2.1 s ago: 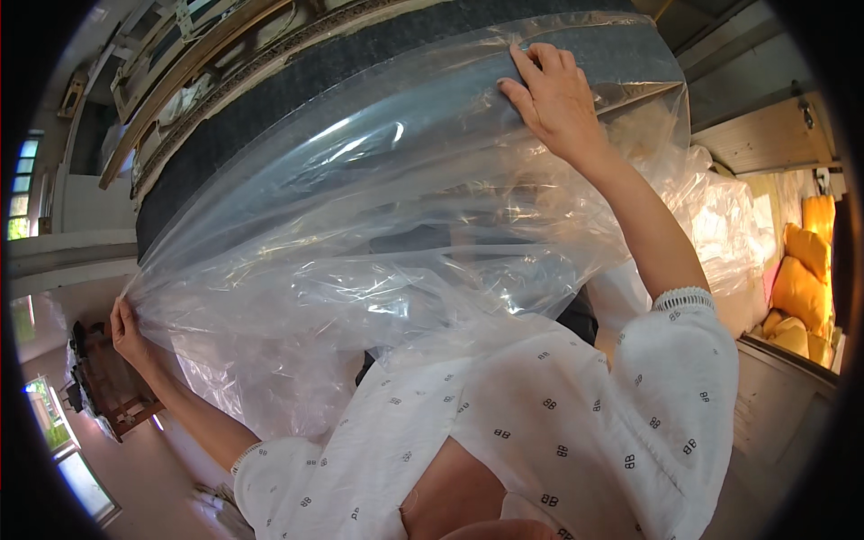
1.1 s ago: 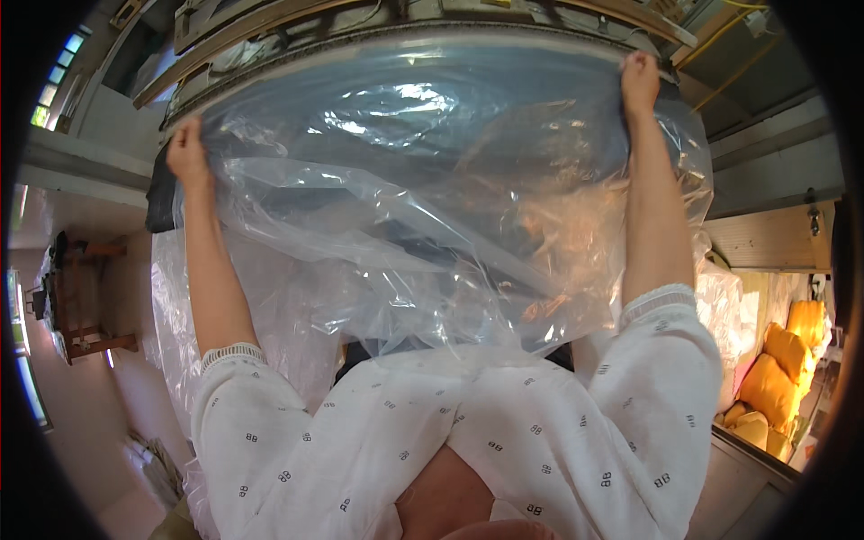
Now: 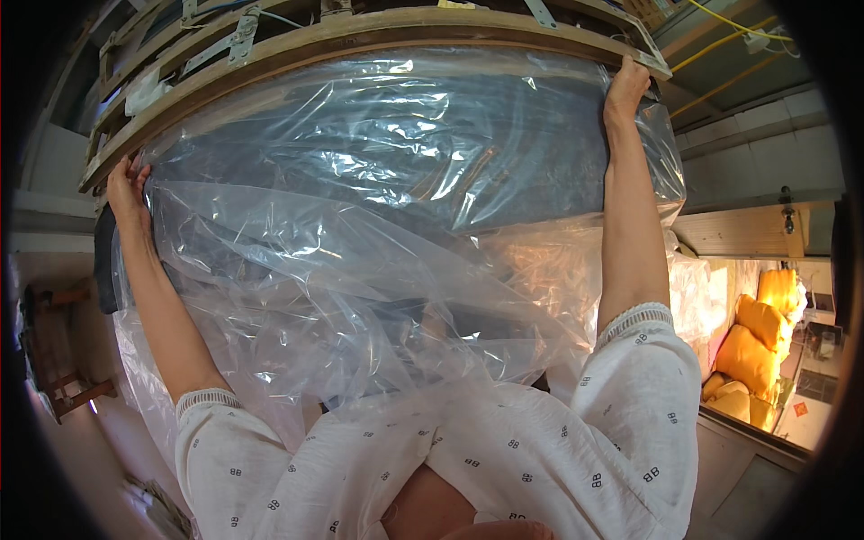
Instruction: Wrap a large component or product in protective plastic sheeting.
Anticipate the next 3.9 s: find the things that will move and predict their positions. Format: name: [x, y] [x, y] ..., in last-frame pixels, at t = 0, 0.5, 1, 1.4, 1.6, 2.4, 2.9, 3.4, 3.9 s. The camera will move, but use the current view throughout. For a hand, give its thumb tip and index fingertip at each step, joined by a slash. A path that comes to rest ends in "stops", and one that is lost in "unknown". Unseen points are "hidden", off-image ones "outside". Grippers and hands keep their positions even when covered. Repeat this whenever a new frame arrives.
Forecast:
large clear plastic sheet: [391, 229] [377, 248] [394, 302] [459, 322] [482, 320] [523, 302] [499, 312] [507, 303] [482, 250]
left hand: [125, 157]/[128, 154] [55, 228]/[51, 216] [88, 413]/[83, 406] [336, 197]/[345, 167] [547, 161]/[561, 139] [575, 182]/[593, 169] [568, 191]/[573, 180] [565, 171]/[566, 160] [232, 116]/[224, 98]
right hand: [624, 56]/[621, 65] [612, 82]/[606, 86] [510, 171]/[506, 156] [544, 200]/[541, 170] [553, 212]/[557, 172] [598, 239]/[590, 188] [602, 241]/[593, 213] [604, 236]/[590, 211] [641, 157]/[652, 140]

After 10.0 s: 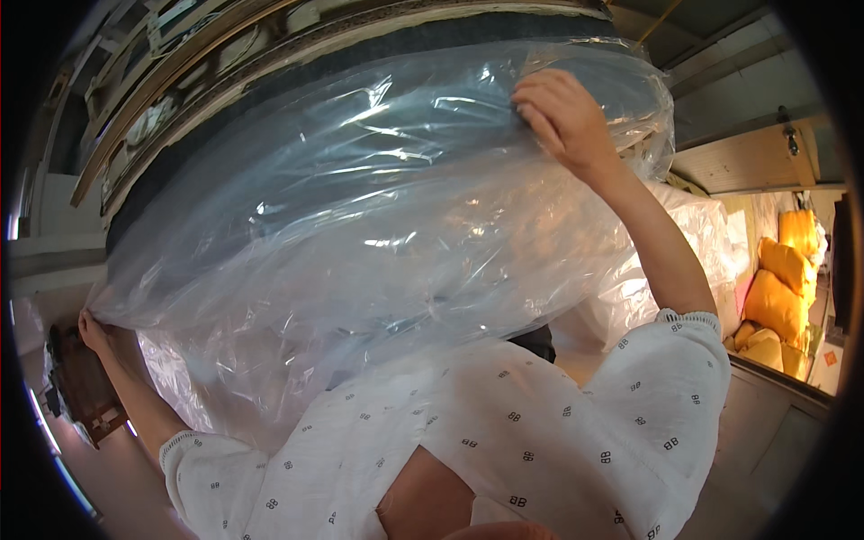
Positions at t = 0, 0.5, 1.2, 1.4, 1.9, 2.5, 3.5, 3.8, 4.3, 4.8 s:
large clear plastic sheet: [385, 229] [368, 258] [310, 249] [338, 232] [334, 215] [314, 216] [256, 263] [257, 258] [251, 267] [391, 226]
left hand: [84, 310]/[86, 306] [86, 356]/[87, 350] [73, 336]/[74, 328] [116, 198]/[117, 198] [132, 168]/[133, 169] [109, 209]/[111, 202] [101, 278]/[108, 274] [103, 299]/[111, 296] [108, 302]/[106, 300] [83, 292]/[68, 296]
right hand: [528, 105]/[522, 81] [480, 67]/[489, 67] outside outside outside/[590, 1] outside [596, 53]/[607, 54] [594, 55]/[607, 56] [603, 75]/[612, 59] [631, 171]/[641, 146]

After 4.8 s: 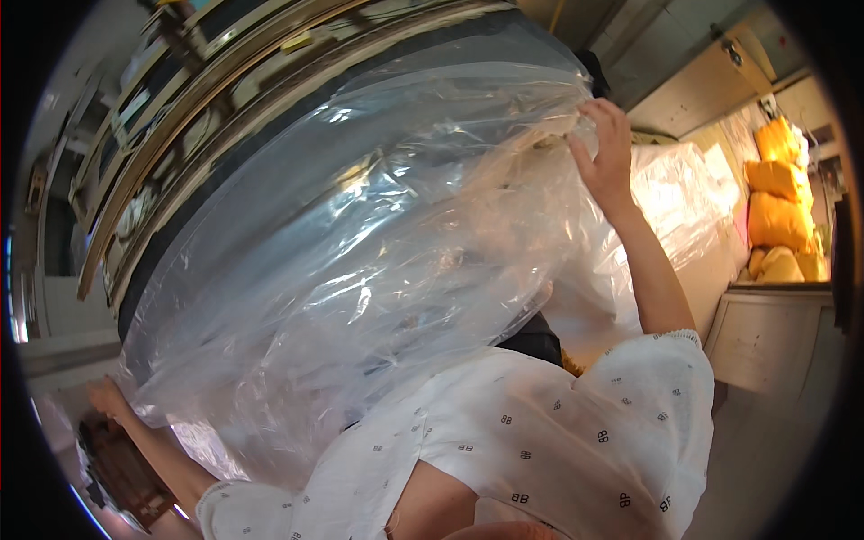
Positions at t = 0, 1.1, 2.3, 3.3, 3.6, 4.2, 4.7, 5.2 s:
large clear plastic sheet: [371, 256] [407, 214] [353, 282] [331, 247] [324, 241] [328, 248] [395, 267] [429, 264]
left hand: [104, 378]/[89, 384] [199, 237]/[198, 239] [183, 389]/[183, 381] [139, 236]/[138, 254] [125, 256]/[134, 261] [115, 302]/[124, 309] [334, 88]/[329, 34] [480, 72]/[479, 51]
right hand: [576, 139]/[577, 113] [503, 27]/[507, 23] [415, 4]/[400, 13] [417, 8]/[442, 7] outside/[453, 2] [434, 30]/[440, 36] [551, 102]/[542, 106] [544, 93]/[532, 76]

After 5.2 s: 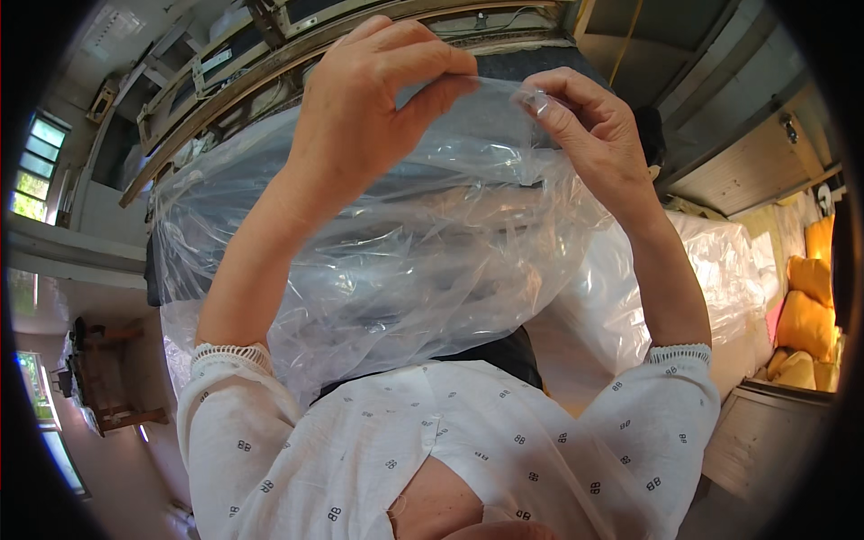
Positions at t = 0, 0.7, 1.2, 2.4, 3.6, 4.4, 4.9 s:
large clear plastic sheet: [391, 243] [388, 237] [376, 240] [382, 218] [352, 275] [251, 324] [288, 295]
left hand: [463, 87]/[465, 69] [497, 82]/[488, 71] [310, 133]/[311, 135] [287, 95]/[285, 117] [451, 169]/[455, 148] [348, 262]/[346, 258] [143, 352]/[137, 346]
right hand: [529, 113]/[524, 98] [539, 73]/[522, 76] [485, 45]/[488, 44] [502, 24]/[510, 35] [496, 186]/[459, 195] [404, 303]/[385, 242] [561, 127]/[554, 127]

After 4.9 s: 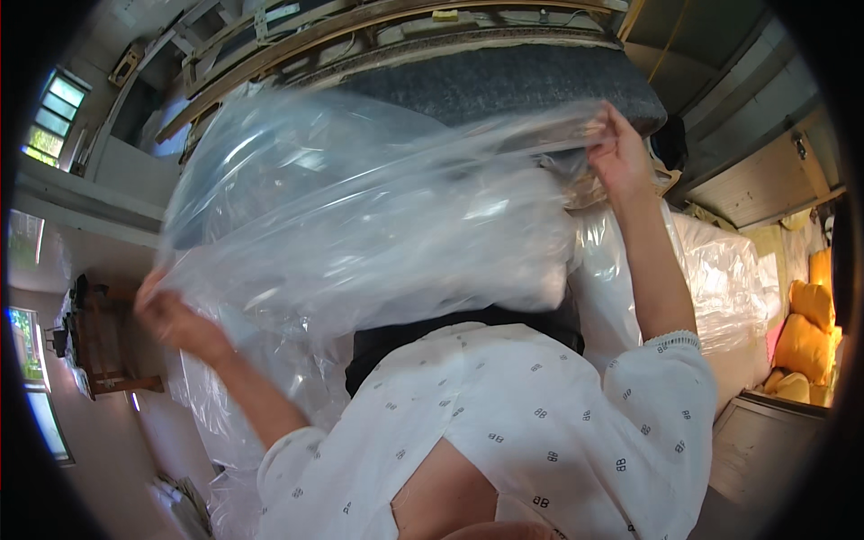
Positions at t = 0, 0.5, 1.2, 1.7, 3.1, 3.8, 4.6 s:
large clear plastic sheet: [365, 223] [426, 174] [434, 198] [364, 234] [430, 234] [476, 190] [441, 207]
left hand: [161, 296]/[156, 290] [151, 192]/[148, 193] [169, 226]/[169, 230] [169, 197]/[168, 206] [164, 202]/[167, 207] [181, 184]/[177, 191] [152, 250]/[149, 252]
right hand: [606, 108]/[600, 108] [790, 128]/[782, 111] [621, 78]/[629, 71] [553, 84]/[550, 108] [695, 189]/[699, 98] [742, 50]/[756, 44] [561, 98]/[557, 77]

